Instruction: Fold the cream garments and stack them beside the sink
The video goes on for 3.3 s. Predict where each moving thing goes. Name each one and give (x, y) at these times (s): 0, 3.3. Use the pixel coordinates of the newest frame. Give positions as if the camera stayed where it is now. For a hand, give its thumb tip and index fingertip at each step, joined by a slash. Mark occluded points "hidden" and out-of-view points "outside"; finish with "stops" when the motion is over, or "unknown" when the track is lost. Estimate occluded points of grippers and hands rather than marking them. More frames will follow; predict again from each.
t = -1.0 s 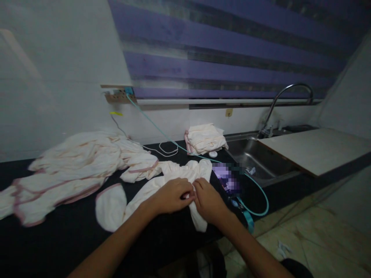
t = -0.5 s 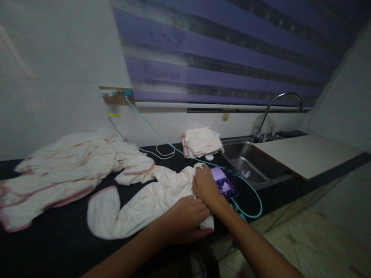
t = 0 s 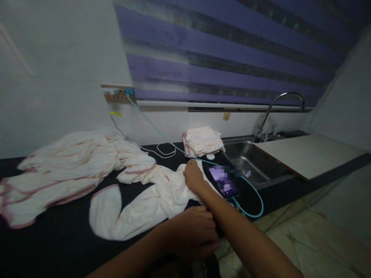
cream pants with pink trim: (159, 196) (125, 214)
left hand: (216, 249)/(211, 244) (122, 239)/(112, 225)

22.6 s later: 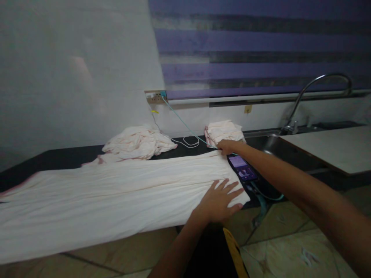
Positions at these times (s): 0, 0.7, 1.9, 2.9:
cream pants with pink trim: (125, 197) (118, 204) (114, 205) (102, 215)
left hand: (243, 208)/(244, 191) (242, 205)/(243, 191) (181, 179)/(186, 175) (117, 202)/(122, 189)
right hand: (220, 144)/(223, 144) (253, 197)/(248, 196) (223, 175)/(218, 175) (218, 180)/(216, 177)

